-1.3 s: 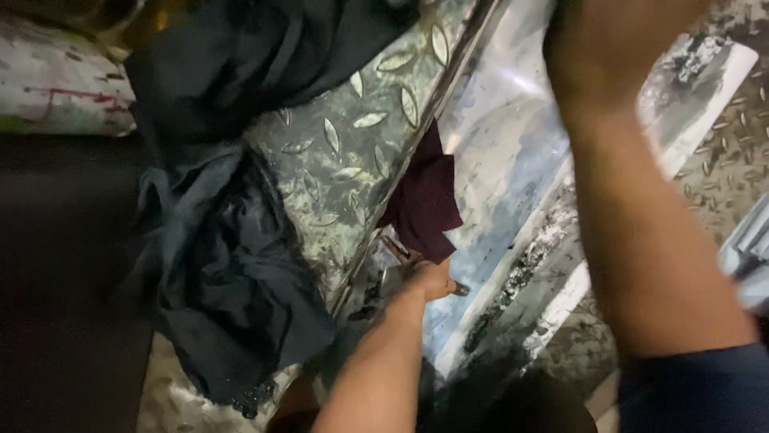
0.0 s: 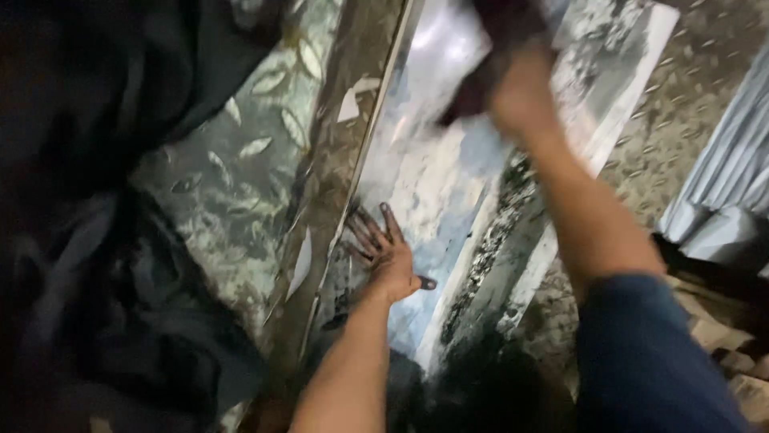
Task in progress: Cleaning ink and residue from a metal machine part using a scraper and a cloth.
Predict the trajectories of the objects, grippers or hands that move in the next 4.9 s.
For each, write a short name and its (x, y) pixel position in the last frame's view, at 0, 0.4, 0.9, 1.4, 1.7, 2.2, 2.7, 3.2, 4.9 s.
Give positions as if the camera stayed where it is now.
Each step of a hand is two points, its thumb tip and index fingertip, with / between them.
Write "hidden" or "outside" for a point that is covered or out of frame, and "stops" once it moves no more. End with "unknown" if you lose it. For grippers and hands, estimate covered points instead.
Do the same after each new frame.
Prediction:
maroon cloth: (499, 54) (411, 131) (423, 154) (422, 175) (427, 194) (512, 223) (548, 275) (561, 318) outside
thin ink-stained bluish metal sheet: (427, 186) (427, 186) (427, 186) (427, 186) (427, 186) (427, 186) (377, 356) (386, 419) (547, 307)
left hand: (418, 284)/(380, 203) (402, 273)/(370, 210) (423, 270)/(381, 210) (420, 270)/(389, 209) (411, 261)/(384, 211) (318, 301)/(302, 286) (311, 300)/(301, 285) (365, 391)/(370, 349) (295, 342)/(320, 312)
right hand: (486, 90)/(502, 72) (422, 173)/(419, 142) (406, 203)/(409, 164) (421, 202)/(426, 171) (417, 261)/(421, 252) (537, 255)/(533, 246) (587, 328)/(581, 312) (597, 393)/(581, 375) outside

